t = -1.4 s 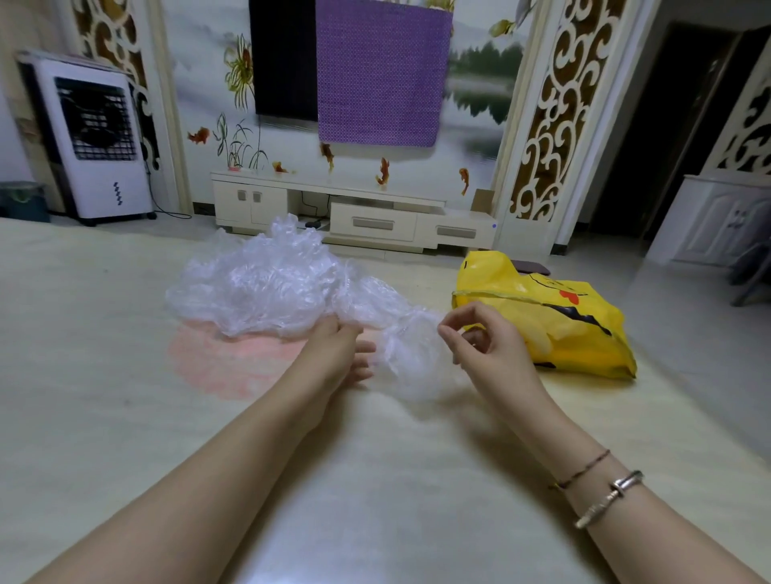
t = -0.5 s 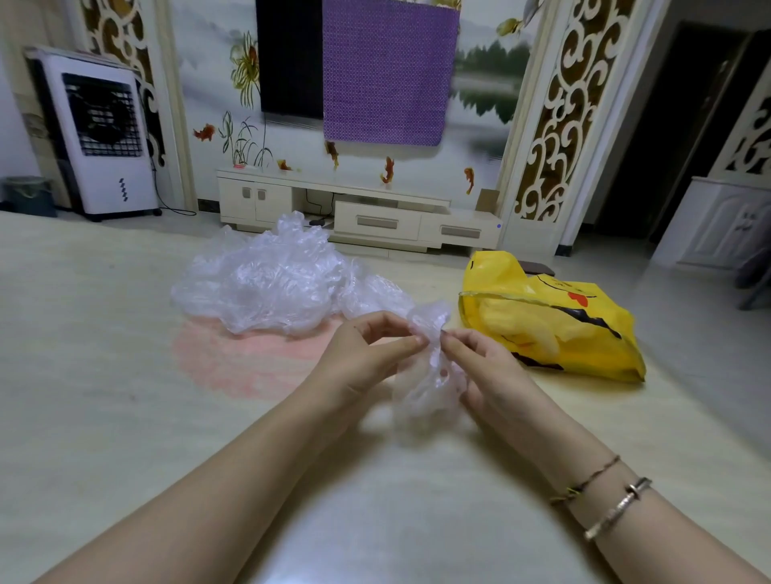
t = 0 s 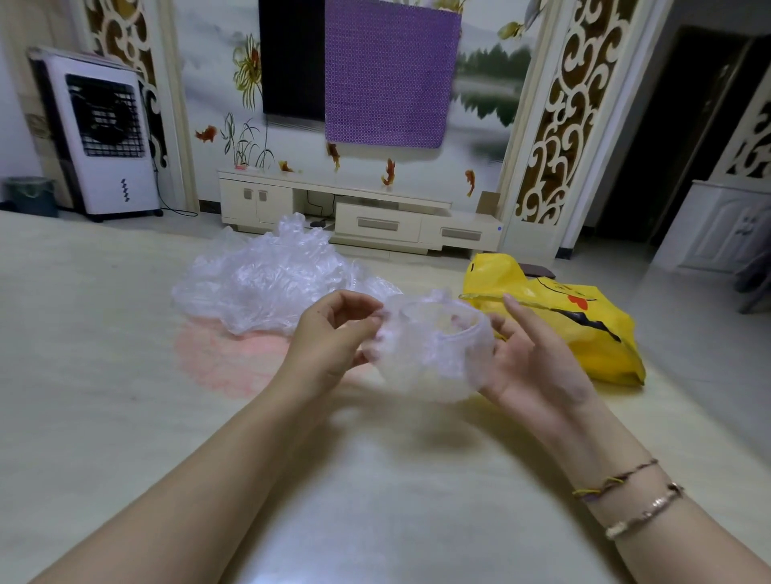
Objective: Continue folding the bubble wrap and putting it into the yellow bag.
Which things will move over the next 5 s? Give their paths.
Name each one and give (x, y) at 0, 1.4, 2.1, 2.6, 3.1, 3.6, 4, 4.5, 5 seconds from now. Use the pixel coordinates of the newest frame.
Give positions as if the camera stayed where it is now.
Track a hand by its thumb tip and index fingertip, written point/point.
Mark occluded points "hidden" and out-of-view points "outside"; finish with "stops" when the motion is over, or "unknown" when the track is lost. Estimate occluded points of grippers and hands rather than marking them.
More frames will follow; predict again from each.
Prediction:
clear plastic wrap cover: (434, 349) (426, 375) (403, 376) (416, 387) (422, 409) (428, 408) (433, 401) (438, 382) (428, 388)
left hand: (380, 319)/(383, 309) (371, 339)/(388, 311) (385, 302)/(380, 288) (354, 340)/(349, 328) (410, 413)/(412, 366) (414, 407)/(406, 377) (409, 425)/(409, 383) (385, 350)/(375, 380) (362, 356)/(361, 342)
right hand: (495, 301)/(473, 316) (462, 327)/(463, 337) (432, 343)/(419, 368) (456, 341)/(456, 339) (439, 410)/(433, 362) (449, 440)/(447, 390) (478, 405)/(468, 401) (489, 360)/(499, 405) (481, 365)/(502, 365)

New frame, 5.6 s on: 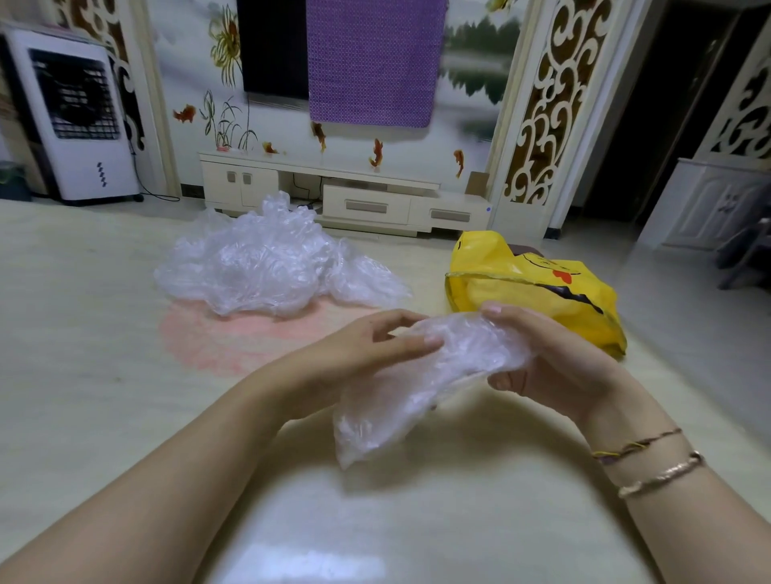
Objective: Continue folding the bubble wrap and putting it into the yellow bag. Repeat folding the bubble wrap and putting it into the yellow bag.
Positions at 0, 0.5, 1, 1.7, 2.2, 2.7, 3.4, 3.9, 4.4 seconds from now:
clear plastic wrap cover: (422, 371) (382, 338) (389, 365) (386, 357) (390, 350) (386, 368) (503, 313) hidden hidden
left hand: (441, 339)/(446, 327) (380, 322)/(359, 300) (380, 325)/(388, 316) (380, 360)/(361, 324) (411, 365)/(374, 314) (374, 356)/(373, 354) (453, 298)/(457, 307) (469, 281)/(479, 292) (435, 313)/(453, 309)
right hand: (479, 308)/(460, 322) (401, 374)/(393, 338) (412, 385)/(409, 380) (413, 355)/(399, 335) (409, 373)/(394, 365) (391, 350)/(398, 347) (519, 324)/(504, 313) (472, 276)/(469, 277) (485, 314)/(487, 326)

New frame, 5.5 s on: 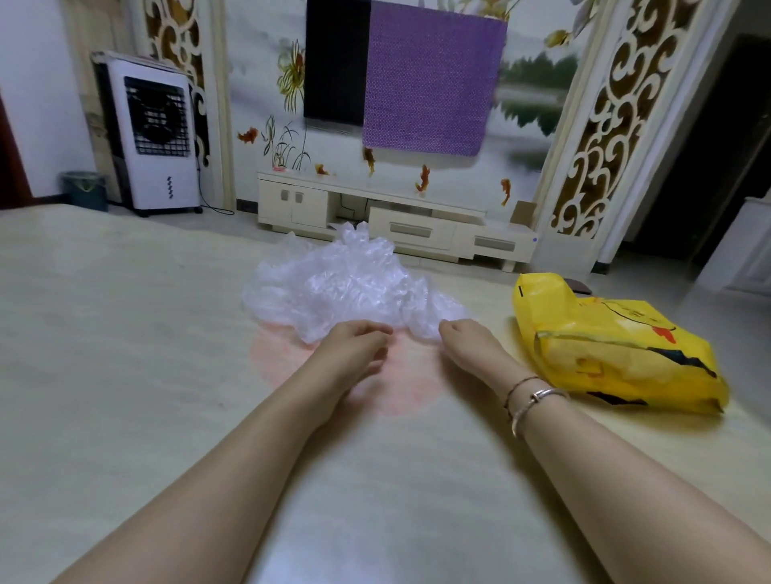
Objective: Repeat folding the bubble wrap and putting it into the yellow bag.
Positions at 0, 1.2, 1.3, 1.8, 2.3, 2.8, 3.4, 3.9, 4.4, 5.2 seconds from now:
clear plastic wrap cover: (434, 313) (469, 364) (460, 366) (480, 350) (469, 402) (445, 351) (450, 366) (449, 414) (465, 433) (471, 407)
left hand: (382, 341)/(397, 335) (470, 368)/(443, 357) (457, 360)/(436, 355) (414, 331)/(398, 335) (470, 360)/(457, 361) (387, 309)/(392, 319) (384, 322)/(387, 333) (426, 354)/(439, 320) (465, 463)/(435, 373) (433, 409)/(417, 404)
right hand: (450, 327)/(448, 346) (450, 359)/(439, 369) (445, 357)/(434, 364) (528, 339)/(512, 328) (493, 333)/(479, 348) (490, 347)/(482, 352) (500, 346)/(504, 346) (487, 365)/(469, 343) (483, 461)/(476, 377) (507, 392)/(524, 428)

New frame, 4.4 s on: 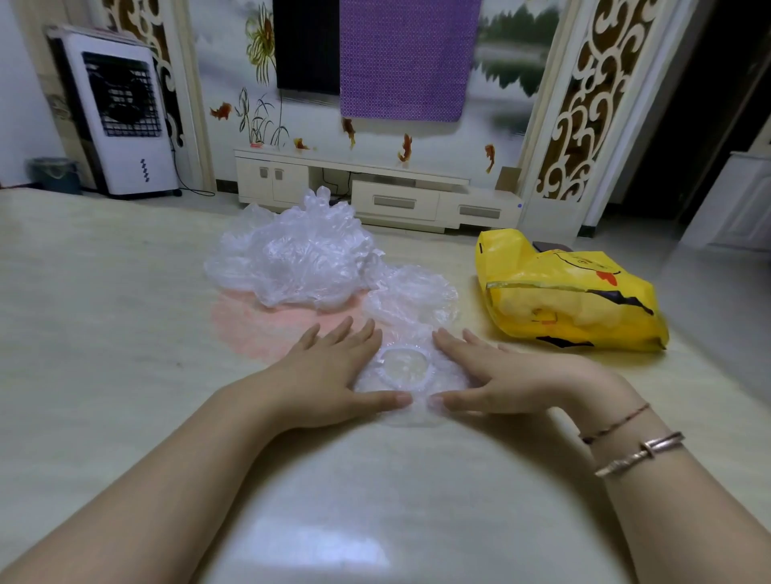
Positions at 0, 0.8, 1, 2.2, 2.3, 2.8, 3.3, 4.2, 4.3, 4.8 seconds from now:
clear plastic wrap cover: (405, 372) (408, 347) (405, 340) (409, 379) (399, 376) (367, 344) (377, 344) (375, 356) stops
left hand: (406, 400)/(389, 325) (378, 354)/(368, 353) (358, 320)/(357, 355) (435, 334)/(428, 311) (422, 335)/(416, 305) (350, 315)/(332, 289) (356, 320)/(366, 329) (374, 331)/(363, 308) (387, 329)/(370, 306) (359, 344)/(363, 339)
right hand: (428, 399)/(429, 327) (454, 337)/(466, 368) (453, 325)/(458, 355) (435, 309)/(434, 316) (444, 283)/(434, 304) (395, 374)/(375, 348) (392, 352)/(401, 367) (391, 371)/(374, 348) (399, 366)/(383, 354) (393, 338)/(399, 329)

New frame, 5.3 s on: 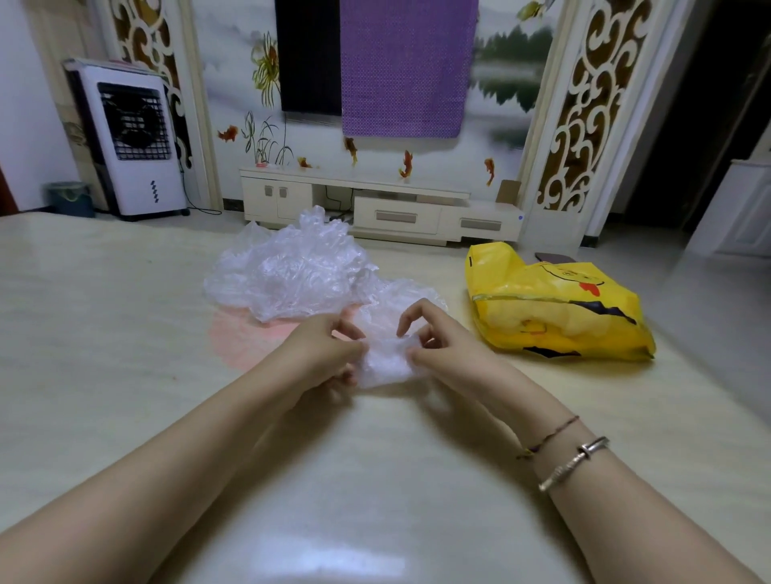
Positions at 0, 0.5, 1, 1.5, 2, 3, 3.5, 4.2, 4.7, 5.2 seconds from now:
clear plastic wrap cover: (387, 355) (423, 330) (512, 314) hidden hidden hidden hidden hidden hidden hidden
clear plastic wrap cover: (401, 301) (401, 301) (401, 301) (401, 301) (401, 301) (426, 334) (430, 320) (451, 301) (460, 297) (459, 343)
left hand: (365, 344)/(363, 338) (419, 321)/(408, 307) (481, 310)/(491, 313) (475, 323)/(490, 319) (384, 329)/(395, 312) (395, 300)/(395, 304) (417, 283)/(418, 277) (456, 280)/(456, 279) (406, 251)/(405, 253) (439, 272)/(454, 302)
right hand: (413, 351)/(399, 334) (440, 323)/(445, 309) (535, 328)/(520, 311) (495, 327)/(490, 317) (482, 330)/(467, 341) (450, 293)/(439, 301) (464, 301)/(452, 297) (452, 279)/(443, 283) (518, 282)/(513, 280) (463, 276)/(463, 283)

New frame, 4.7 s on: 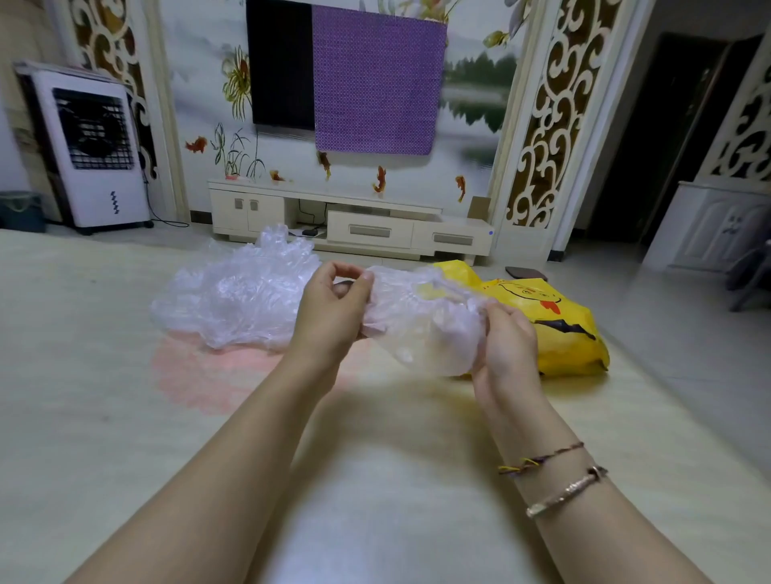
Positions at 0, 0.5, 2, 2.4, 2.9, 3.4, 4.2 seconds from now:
clear plastic wrap cover: (424, 321) (422, 373) (361, 392) (374, 394) (355, 398) (359, 403) (354, 383)
left hand: (368, 273)/(368, 276) (402, 297)/(419, 327) (329, 317)/(343, 305) (361, 399)/(354, 377) (359, 426)/(344, 355) (344, 408)/(343, 374) (305, 376)/(320, 387)
right hand: (484, 304)/(479, 303) (427, 301)/(427, 308) (430, 340)/(427, 327) (421, 353)/(414, 344) (367, 420)/(378, 357) (405, 423)/(384, 386) (390, 407)/(398, 402)

